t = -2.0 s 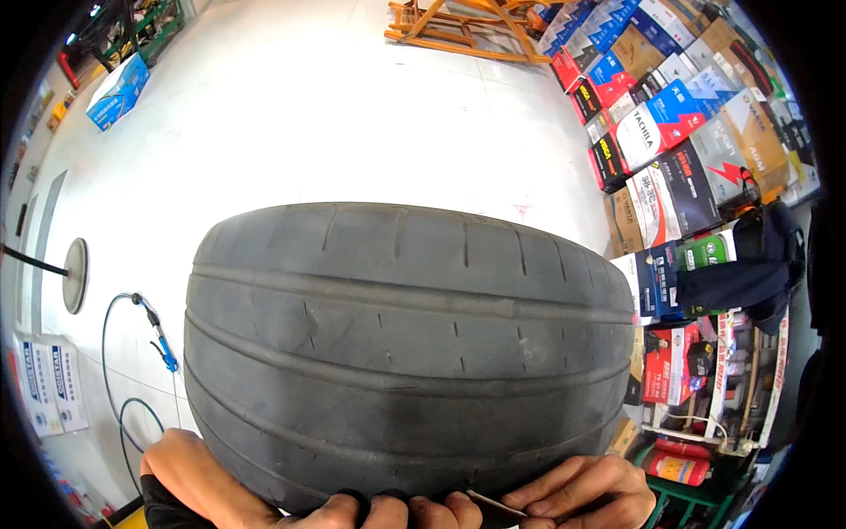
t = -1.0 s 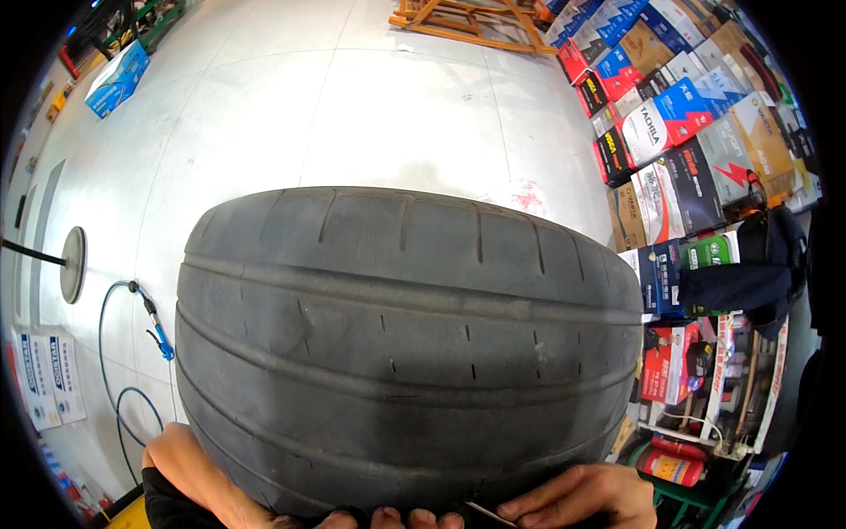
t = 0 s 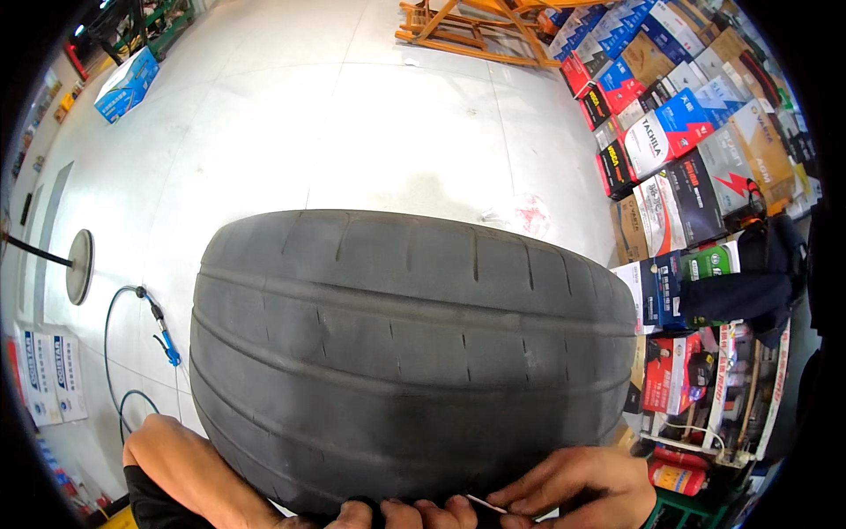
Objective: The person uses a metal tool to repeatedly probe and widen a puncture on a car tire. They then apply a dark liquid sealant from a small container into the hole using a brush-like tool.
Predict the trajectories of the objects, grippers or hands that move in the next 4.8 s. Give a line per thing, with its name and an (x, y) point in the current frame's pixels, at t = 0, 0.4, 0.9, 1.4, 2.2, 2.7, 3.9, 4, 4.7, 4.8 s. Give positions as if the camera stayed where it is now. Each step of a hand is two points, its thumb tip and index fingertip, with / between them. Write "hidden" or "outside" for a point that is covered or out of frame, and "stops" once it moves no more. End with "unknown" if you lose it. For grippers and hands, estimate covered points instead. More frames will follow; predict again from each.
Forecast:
left hand: outside/(454, 501) outside/(461, 504) outside/(462, 512) outside/(463, 514) outside/(459, 512) outside/(465, 514) outside/(454, 516) outside/(455, 515) outside/(449, 520) outside/(445, 521)
right hand: outside outside outside outside outside outside outside/(550, 522) outside/(552, 522) (521, 528)/(573, 520) outside/(580, 519)

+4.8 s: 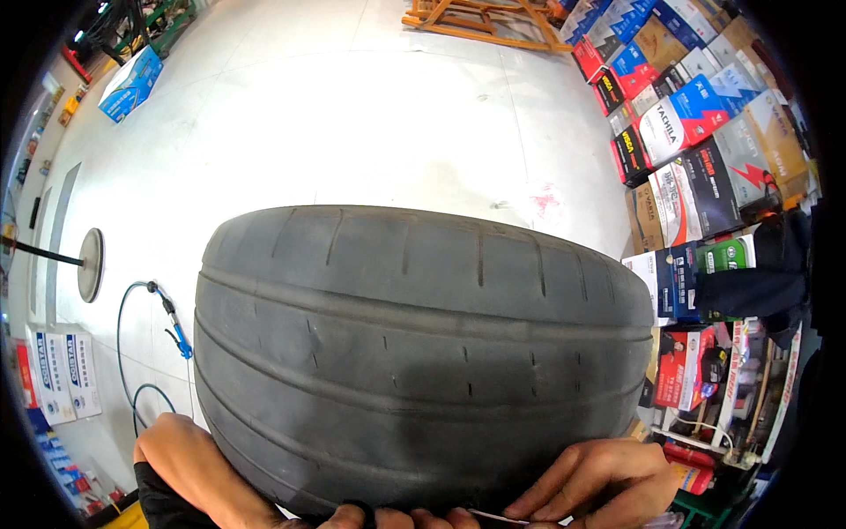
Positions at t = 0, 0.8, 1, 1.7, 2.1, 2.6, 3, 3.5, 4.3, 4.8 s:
screwdriver with clear red handle: (509, 518) (491, 521) (489, 520) (505, 526) (512, 522) (510, 522) (513, 521) (515, 522) (509, 523) (507, 522)
left hand: outside outside/(463, 527) outside/(464, 526) outside outside outside outside outside outside outside

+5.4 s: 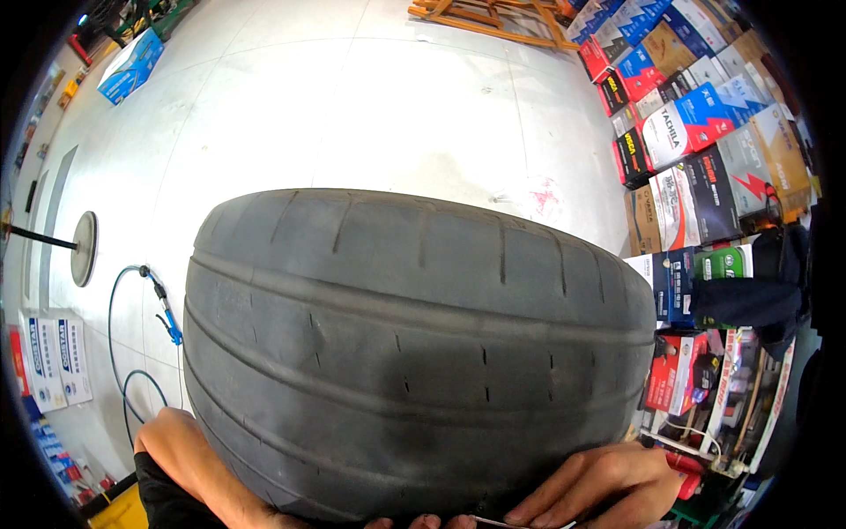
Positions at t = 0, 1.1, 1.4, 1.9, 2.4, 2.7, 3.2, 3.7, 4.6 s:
screwdriver with clear red handle: (509, 525) (491, 521) (505, 522) (490, 523) (487, 522) (487, 522) (491, 521) (498, 520) (511, 522)

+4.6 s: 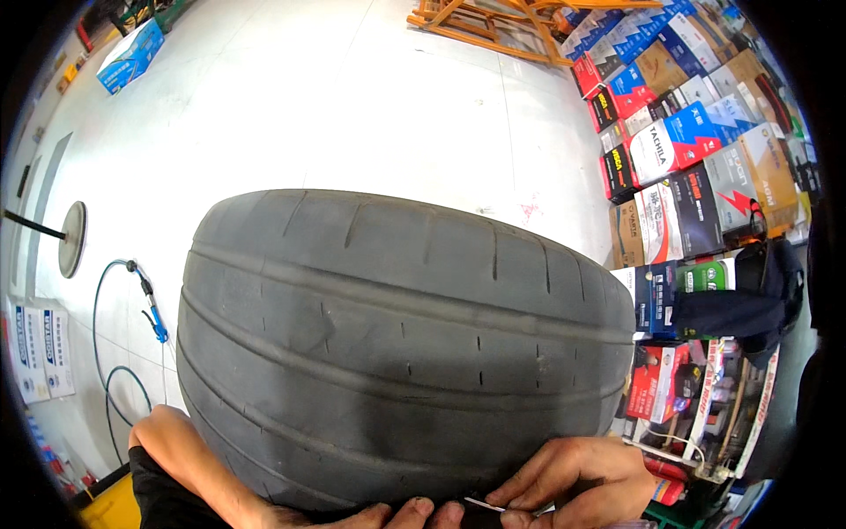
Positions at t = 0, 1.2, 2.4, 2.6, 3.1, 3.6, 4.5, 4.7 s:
screwdriver with clear red handle: (508, 510) (505, 510) (527, 511) (509, 510) (508, 510) (510, 511) stops
left hand: outside outside outside/(467, 513) outside/(463, 513) outside/(468, 517) outside/(458, 516) outside/(463, 510) outside/(466, 511)
right hand: outside/(549, 526) outside (523, 527)/(578, 524) (520, 528)/(579, 524) outside/(567, 528) outside outside/(577, 528) outside

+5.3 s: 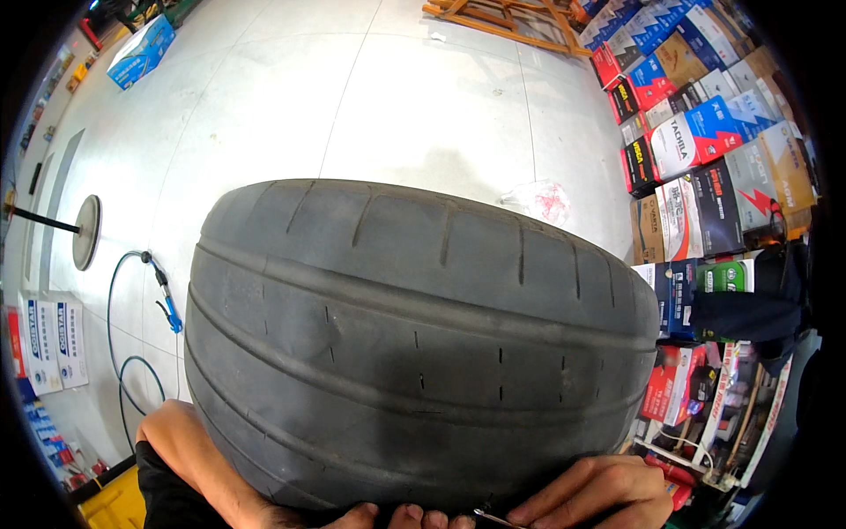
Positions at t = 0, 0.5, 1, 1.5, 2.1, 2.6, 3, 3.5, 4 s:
screwdriver with clear red handle: (505, 521) (500, 518) (504, 526) (503, 527) (507, 522) (501, 519) (511, 524) (528, 525) (517, 523)
left hand: outside/(471, 528) outside/(472, 524) outside outside outside outside outside outside/(469, 522) outside/(474, 519)

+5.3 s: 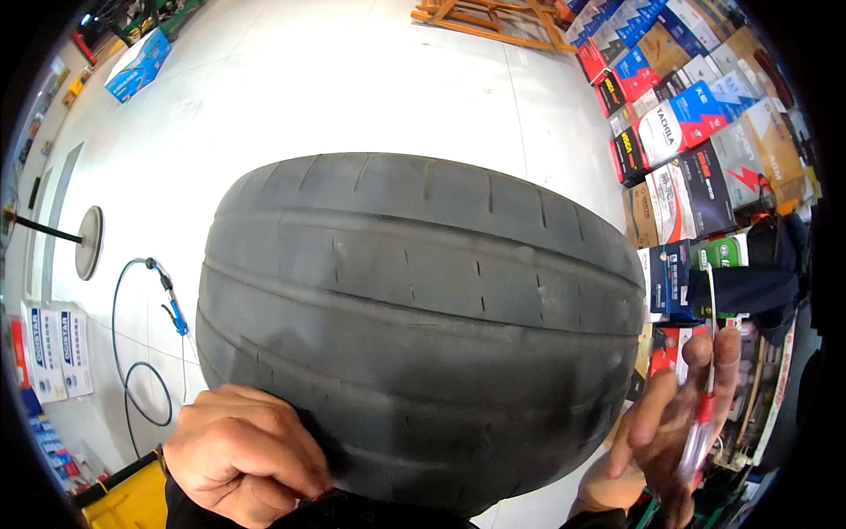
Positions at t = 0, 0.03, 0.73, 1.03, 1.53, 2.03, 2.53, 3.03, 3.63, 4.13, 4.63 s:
screwdriver with clear red handle: (706, 401) (697, 402) (539, 465) (523, 458) (515, 458) (500, 456) (563, 469) (680, 464) (520, 482) (508, 469) (500, 468)
worn black car tire: (422, 324) (418, 326) (397, 313) (386, 300) (406, 303) (397, 295) (419, 301) (449, 309) (463, 300) stops
left hand: (318, 505)/(306, 491) (315, 506)/(304, 489) (419, 499)/(386, 457) (370, 464)/(386, 465) outside/(405, 507) (413, 521)/(430, 485) (429, 510)/(446, 475) (458, 518)/(468, 472) (463, 510)/(481, 461) (451, 524)/outside outside/(456, 526)
right hand: (707, 450)/(725, 318) (704, 462)/(725, 327) (541, 473)/(591, 461) (539, 464)/(580, 453) (540, 458)/(580, 453) (538, 455)/(579, 453) (596, 460)/(631, 457) (684, 480)/(682, 450) (536, 511)/(584, 509) (529, 499)/(564, 506) (520, 516)/(541, 514)

